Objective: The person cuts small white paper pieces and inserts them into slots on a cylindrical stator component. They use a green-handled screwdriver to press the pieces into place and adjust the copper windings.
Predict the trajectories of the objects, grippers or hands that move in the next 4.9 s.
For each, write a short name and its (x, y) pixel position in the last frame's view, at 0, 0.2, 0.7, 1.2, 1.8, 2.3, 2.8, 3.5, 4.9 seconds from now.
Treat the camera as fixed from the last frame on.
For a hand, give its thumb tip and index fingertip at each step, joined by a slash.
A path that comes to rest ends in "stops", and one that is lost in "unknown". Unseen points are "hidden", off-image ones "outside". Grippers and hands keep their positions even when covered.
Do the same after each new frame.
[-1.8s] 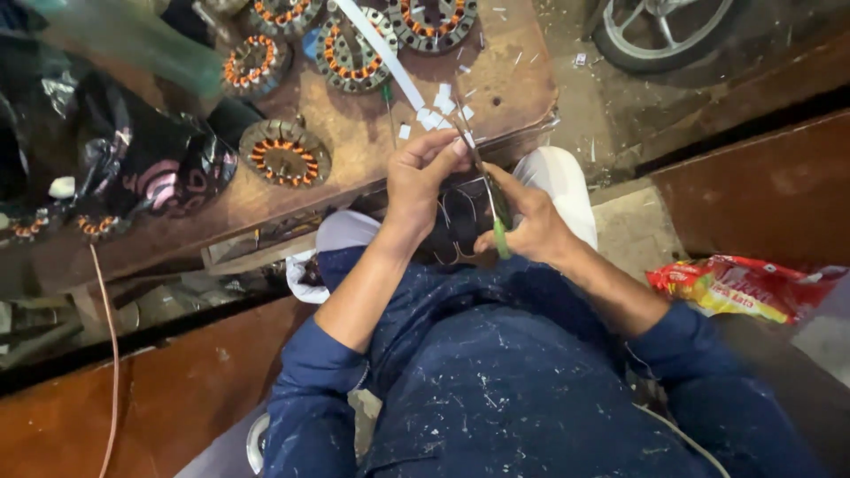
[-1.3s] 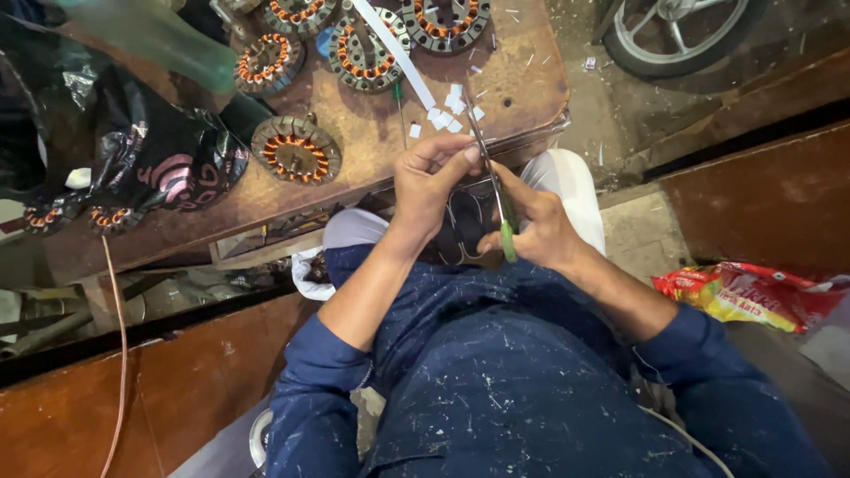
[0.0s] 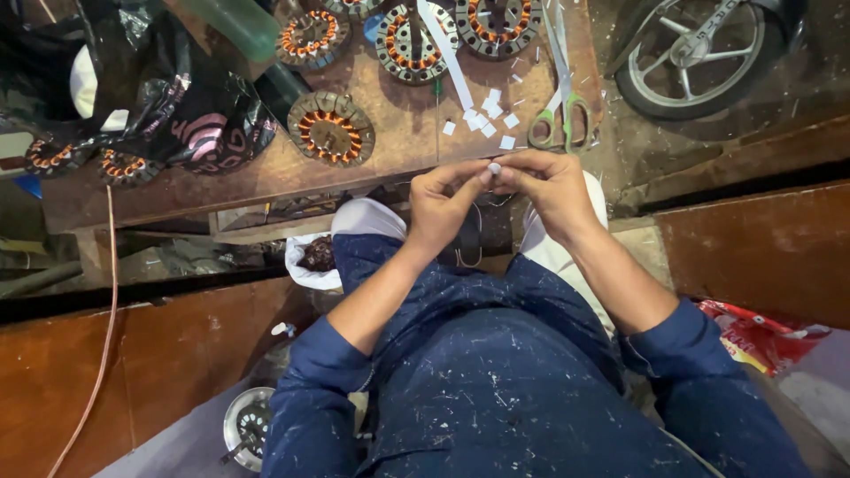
small white paper piece: (494, 167) (496, 180) (473, 178) (452, 133) (470, 136) (485, 138) (488, 142) (494, 146) (496, 159)
left hand: (483, 177)/(488, 163) (489, 193)/(491, 180) (472, 183)/(471, 182) (444, 138)/(442, 131) (472, 133)/(469, 118) (480, 144)/(486, 138) (481, 148)/(487, 137) (483, 155)/(483, 150) (484, 163)/(490, 152)
right hand: (506, 173)/(499, 164) (501, 184)/(495, 179) (487, 190)/(479, 174) (475, 179)/(477, 124) (510, 146)/(505, 134) (509, 139)/(509, 132) (501, 145)/(498, 139) (511, 147)/(502, 129) (509, 160)/(501, 153)

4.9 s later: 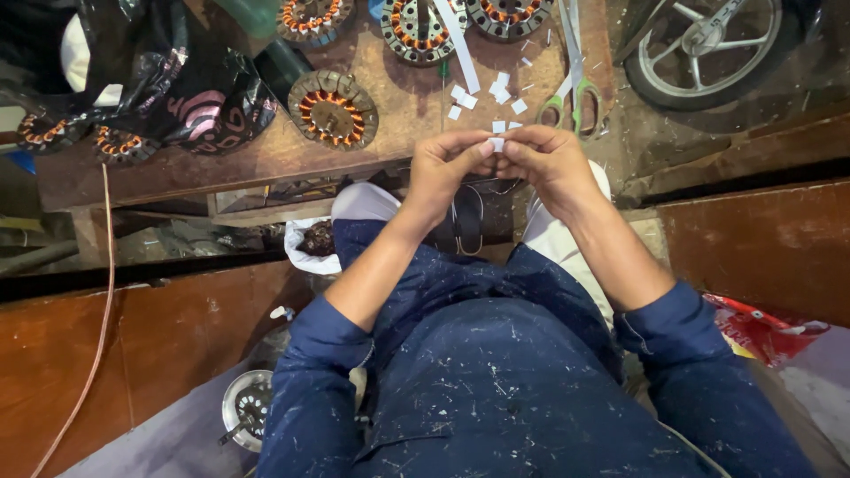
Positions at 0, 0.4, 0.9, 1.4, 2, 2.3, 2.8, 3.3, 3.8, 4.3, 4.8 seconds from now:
green-handled scissors: (575, 76) (575, 76) (575, 76) (575, 76) (575, 76) (575, 76) (575, 76) (575, 76) (567, 82) (555, 154) (524, 172)
small white paper piece: (497, 145) (497, 154) (479, 163) (484, 162) (490, 161) (471, 159) (487, 145) (490, 147) (492, 138) (510, 134) (514, 147)
left hand: (485, 149)/(491, 138) (486, 164)/(490, 151) (476, 167)/(479, 167) (500, 162)/(502, 127) (481, 165)/(485, 157) (464, 162)/(465, 157) (476, 150)/(477, 142) (485, 157)/(489, 145) (489, 144)/(492, 132) (504, 142)/(508, 132) (507, 151)/(511, 140)
right hand: (510, 146)/(502, 139) (505, 160)/(497, 154) (492, 177)/(485, 160) (528, 159)/(522, 139) (498, 160)/(500, 144) (506, 140)/(519, 111) (505, 147)/(502, 141) (500, 152)/(495, 146) (549, 124)/(577, 89) (541, 199)/(560, 139) (506, 246)/(528, 159)

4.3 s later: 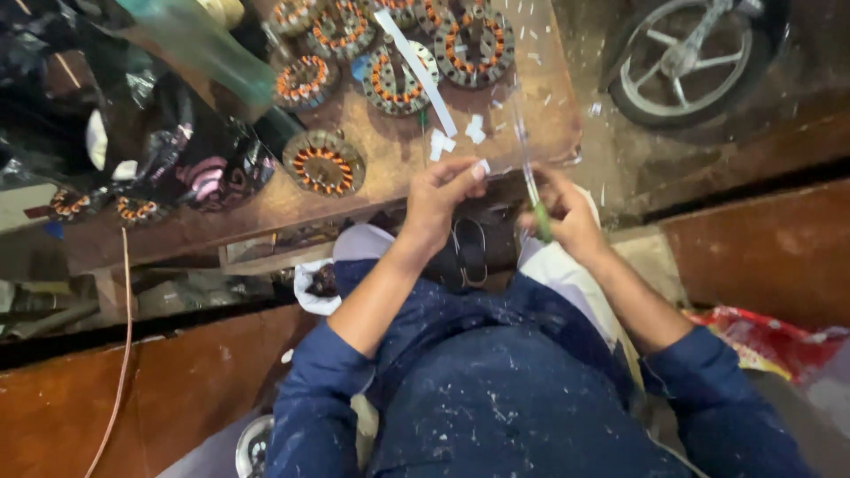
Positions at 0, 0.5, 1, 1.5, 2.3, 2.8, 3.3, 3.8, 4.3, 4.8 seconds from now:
green-handled scissors: (529, 179) (503, 198) (498, 200) (544, 131) (528, 114) stops
small white paper piece: (482, 166) (486, 177) (480, 176) (484, 203) (485, 225) (485, 220) (462, 218) (449, 212) (457, 214) (469, 214)
left hand: (476, 174)/(480, 164) (479, 181)/(482, 171) (474, 181)/(478, 173) (483, 203)/(483, 196) (477, 228)/(480, 220) (478, 228)/(479, 220) (457, 224)/(448, 202) (437, 218)/(424, 199) (450, 222)/(455, 215) (464, 221)/(464, 213)
right hand: (521, 222)/(533, 165) (491, 270)/(500, 187) (494, 262)/(501, 191) (537, 166)/(553, 125) (497, 221)/(490, 216) (497, 224)/(490, 218) (478, 226)/(468, 213) (464, 213)/(456, 209) (468, 216)/(464, 212) (479, 221)/(473, 210)

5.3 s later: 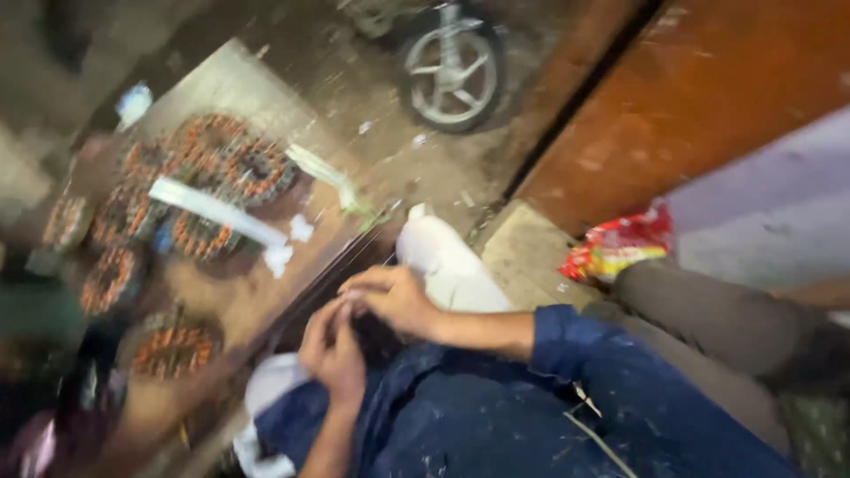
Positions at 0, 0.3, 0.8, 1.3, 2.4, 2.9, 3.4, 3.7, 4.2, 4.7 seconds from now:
green-handled screwdriver: (271, 237) (271, 237) (271, 237) (271, 237) (260, 236) (239, 279) (266, 231) (251, 248) (217, 269) (203, 290)
copper-wound stator with shaft: (175, 351) (175, 351) (175, 351) (175, 351) (211, 298) (215, 302) (234, 290) (241, 285) (243, 288) (245, 292)
left hand: (345, 307)/(343, 300) (347, 297)/(345, 290) (345, 286)/(335, 278) (192, 364)/(135, 372) (209, 294)/(186, 289) (216, 296)/(191, 287) (245, 287)/(226, 278) (252, 289)/(232, 275) (254, 290)/(236, 276) (259, 291)/(239, 277)
right hand: (355, 294)/(348, 290) (322, 324)/(313, 317) (358, 286)/(360, 277) (324, 242)/(320, 231) (280, 240)/(289, 244) (282, 280)/(298, 284) (264, 256)/(264, 239) (255, 266)/(261, 257) (245, 272)/(249, 263) (248, 276)/(254, 264)

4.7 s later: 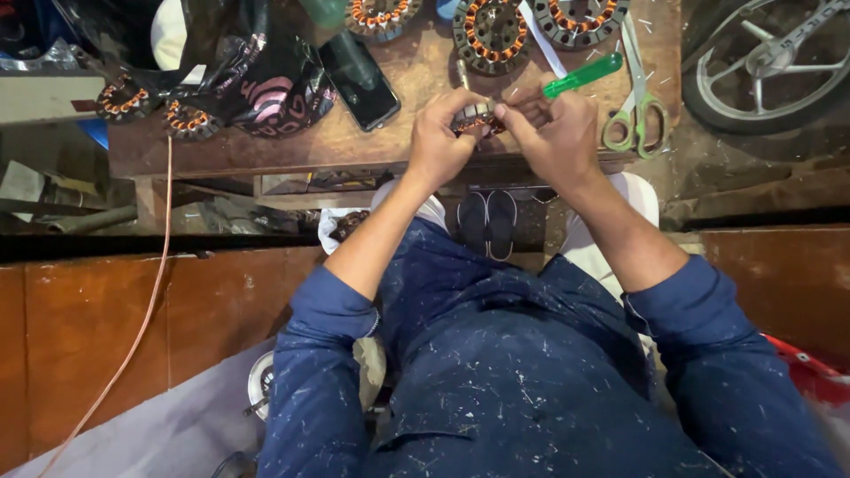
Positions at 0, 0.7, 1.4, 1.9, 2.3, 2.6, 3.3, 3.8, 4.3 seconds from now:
green-handled screwdriver: (554, 89) (601, 80) (648, 41) (609, 81) stops
small white paper piece: hidden hidden hidden hidden (545, 94) (531, 103) (493, 126) stops
right hand: (501, 108)/(512, 102) (524, 103)/(532, 96) (604, 88)/(608, 72) (547, 100)/(558, 89) (555, 92)/(548, 86) (539, 115)/(534, 110) (512, 137)/(504, 127) stops

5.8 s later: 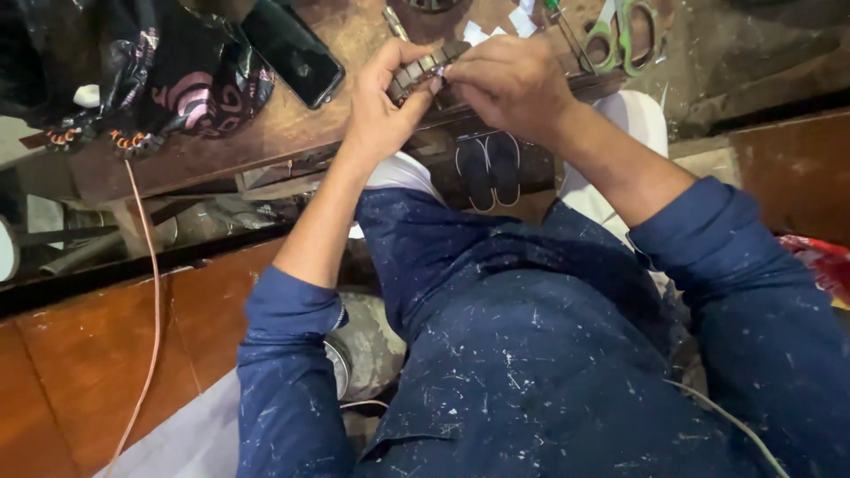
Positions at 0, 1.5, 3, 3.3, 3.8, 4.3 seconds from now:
green-handled screwdriver: (554, 11) (507, 150) outside outside outside outside
small white paper piece: hidden hidden hidden hidden (471, 38) (443, 81)
right hand: (459, 86)/(453, 73) (482, 138)/(471, 129) outside (516, 37)/(511, 2) (490, 46)/(484, 36) (462, 82)/(455, 76)

